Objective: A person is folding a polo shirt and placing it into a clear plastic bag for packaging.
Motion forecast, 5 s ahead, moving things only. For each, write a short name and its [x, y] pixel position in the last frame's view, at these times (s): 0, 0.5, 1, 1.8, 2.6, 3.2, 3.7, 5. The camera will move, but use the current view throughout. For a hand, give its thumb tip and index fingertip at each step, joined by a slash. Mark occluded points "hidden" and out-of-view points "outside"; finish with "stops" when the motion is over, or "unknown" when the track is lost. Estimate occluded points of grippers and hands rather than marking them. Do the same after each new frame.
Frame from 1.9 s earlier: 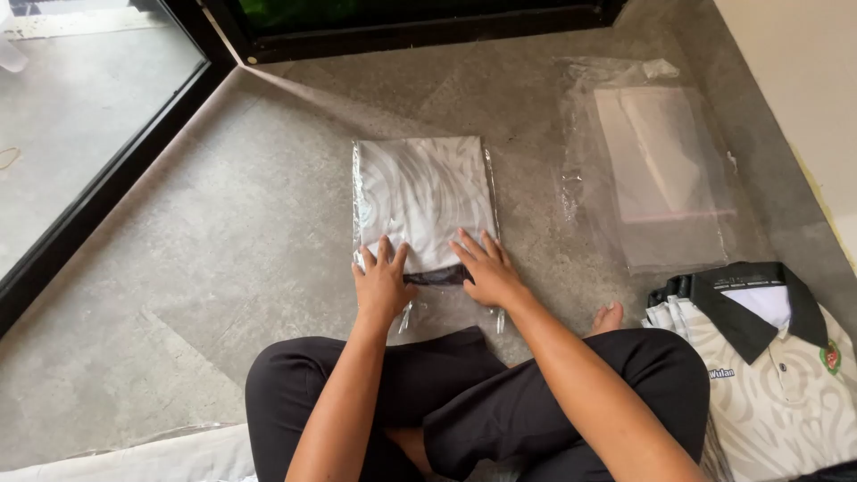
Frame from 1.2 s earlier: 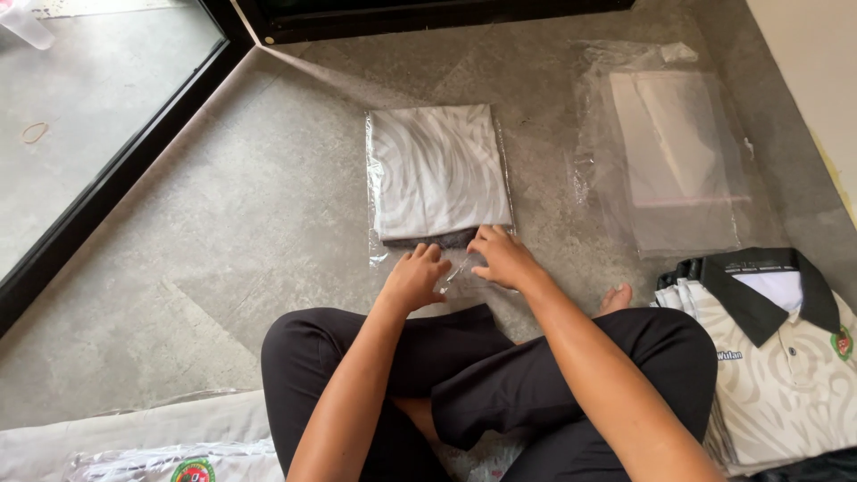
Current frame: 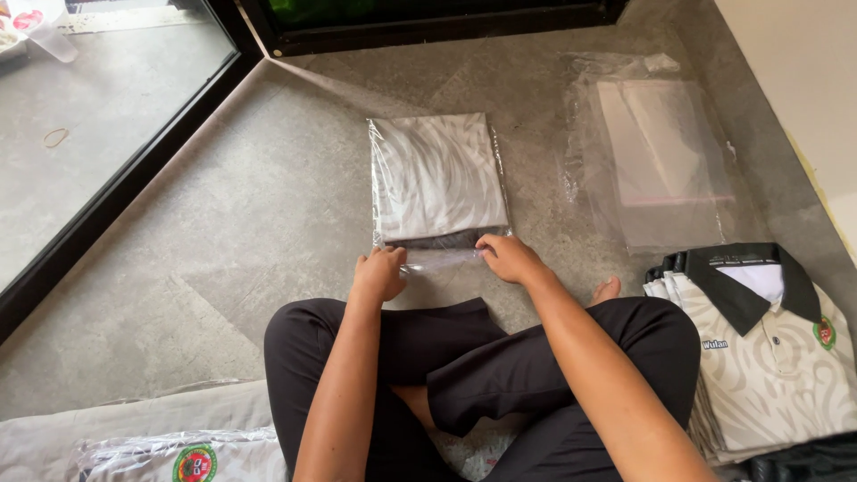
left hand: [404, 282]/[400, 264] [392, 255]/[389, 254] [387, 237]/[375, 242] [377, 234]/[374, 240] [375, 234]/[372, 241] [378, 222]/[372, 217] [424, 265]/[414, 237] [405, 244]/[397, 229]
right hand: [489, 257]/[480, 253] [514, 271]/[506, 259] [517, 239]/[513, 237] [520, 222]/[521, 216] [471, 244]/[476, 232] [475, 246]/[479, 233] [478, 255]/[484, 231] [488, 223]/[496, 216]

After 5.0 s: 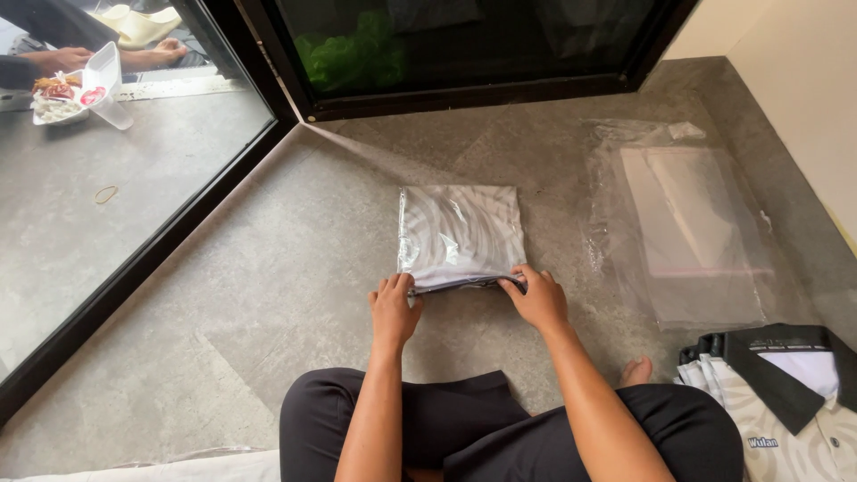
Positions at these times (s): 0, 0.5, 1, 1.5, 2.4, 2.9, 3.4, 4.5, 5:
polo shirt in clear plastic bag: [461, 238] [460, 242] [457, 260] [485, 327] [459, 299] [458, 306] [462, 279] stops
left hand: [420, 304]/[413, 289] [420, 294]/[407, 286] [422, 283]/[408, 290] [421, 294]/[401, 328] [400, 257]/[378, 259] [410, 331]/[396, 303] [405, 314]/[388, 304] [447, 258]/[417, 231] [447, 259]/[418, 233]
right hand: [504, 285]/[513, 278] [518, 305]/[515, 285] [522, 276]/[533, 271] [544, 279]/[552, 289] [516, 261]/[546, 253] [514, 305]/[521, 306] [526, 309]/[534, 305] [460, 269]/[475, 237] [460, 268]/[476, 239]

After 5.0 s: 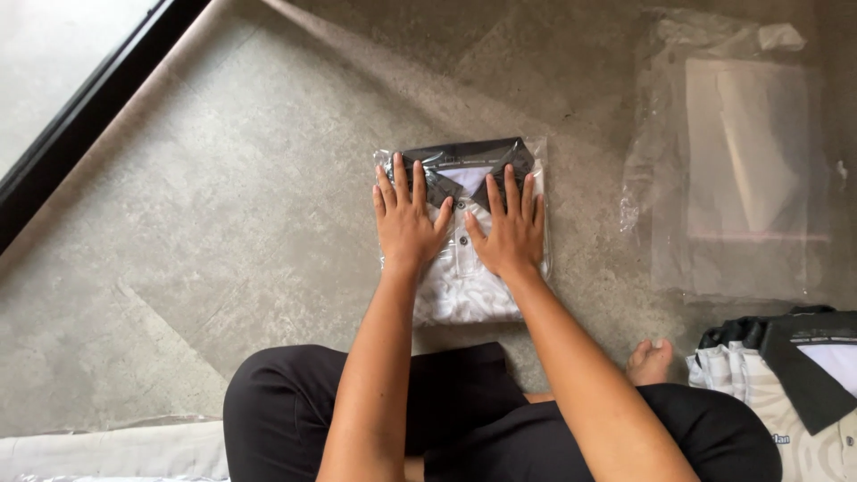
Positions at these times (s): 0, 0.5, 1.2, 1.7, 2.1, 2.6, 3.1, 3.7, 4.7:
polo shirt in clear plastic bag: [463, 232] [463, 239] [472, 253] [472, 255] [472, 257] [469, 258] [464, 265] [419, 261] outside
left hand: [453, 203]/[417, 164] [452, 207]/[418, 169] [412, 211]/[375, 197] [407, 201]/[388, 191] [396, 185]/[388, 192] [408, 202]/[397, 199] [415, 214]/[403, 199] [341, 225]/[335, 201] outside
right hand: [467, 215]/[490, 178] [467, 220]/[490, 181] [525, 199]/[553, 182] [521, 199]/[541, 188] [519, 190]/[539, 179] [516, 196]/[540, 180] [500, 214]/[515, 199] [470, 191]/[486, 185] outside

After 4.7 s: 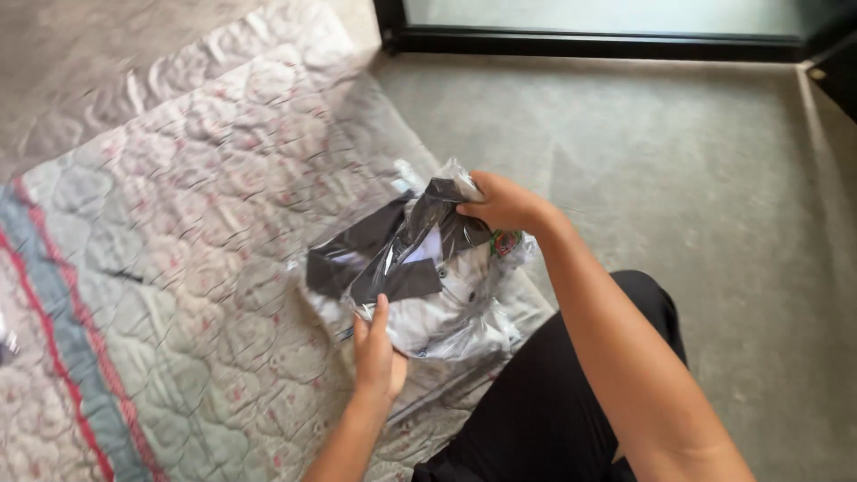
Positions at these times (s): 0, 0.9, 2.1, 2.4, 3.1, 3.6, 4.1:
polo shirt in clear plastic bag: [435, 268] [389, 285] [387, 288] [391, 289] [393, 283] [390, 283] [414, 290]
left hand: [382, 297]/[375, 285] [324, 288]/[291, 288] [385, 295]/[344, 270] [392, 278]/[344, 254] [393, 272]/[348, 250] [390, 271]/[346, 247] [420, 263]/[375, 225]
right hand: [457, 212]/[469, 199] [458, 264]/[470, 255] [428, 269]/[439, 226] [411, 285]/[407, 242] [411, 282]/[406, 243] [412, 279]/[404, 244] [497, 272]/[504, 215]

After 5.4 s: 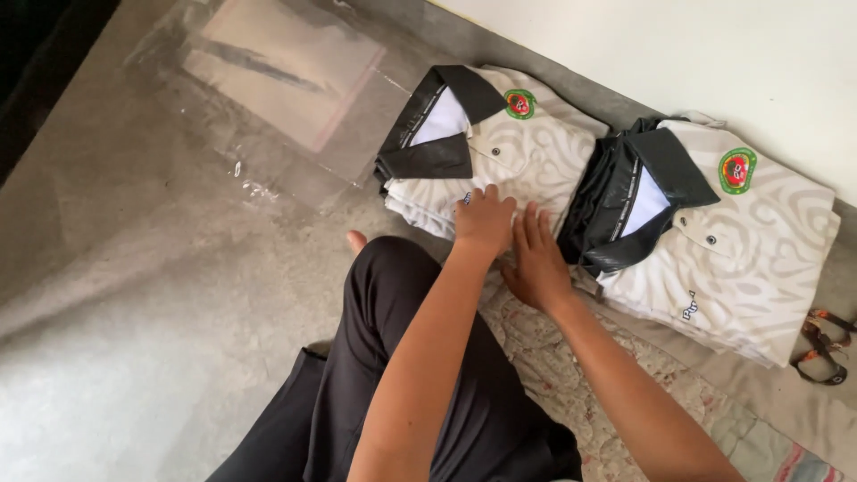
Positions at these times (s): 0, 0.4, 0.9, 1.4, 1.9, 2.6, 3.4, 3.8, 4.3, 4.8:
folded white polo shirt with black collar: [498, 153] [498, 153] [497, 156] [498, 153] [492, 152] [502, 157] [484, 176] [489, 153] [501, 148] [462, 153]
left hand: [504, 225]/[504, 215] [491, 230]/[502, 217] [501, 221]/[508, 209] [496, 218]/[487, 205] [444, 190]/[449, 197] [462, 162]/[434, 177] [422, 161]/[414, 173] [472, 184]/[468, 146] [482, 207]/[496, 154] [405, 167]/[412, 172]
right hand: [502, 264]/[518, 216] [517, 252]/[518, 213] [547, 212]/[543, 194] [519, 206]/[511, 201] [477, 215]/[467, 164] [462, 165]/[469, 171] [470, 110]/[483, 90] [459, 117]/[469, 103] [492, 102]/[476, 80] [450, 80]/[448, 67]

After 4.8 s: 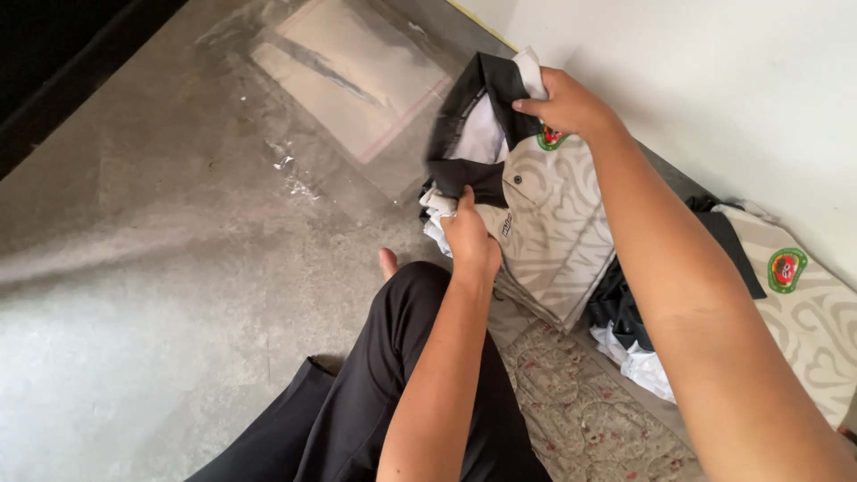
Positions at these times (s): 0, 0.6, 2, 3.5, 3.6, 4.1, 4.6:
folded white polo shirt with black collar: [522, 183] [317, 219] [191, 342] [178, 382] stops
left hand: [465, 191]/[468, 194] [258, 267]/[260, 251] [193, 422]/[178, 428] [212, 426]/[176, 413] [214, 425]/[166, 407] [217, 420]/[158, 399] [204, 413]/[164, 399]
right hand: [523, 108]/[523, 95] [287, 155]/[279, 135] [279, 315]/[292, 312] [240, 380]/[244, 365] [239, 370]/[242, 355] [220, 378]/[188, 340] [231, 389]/[208, 345]

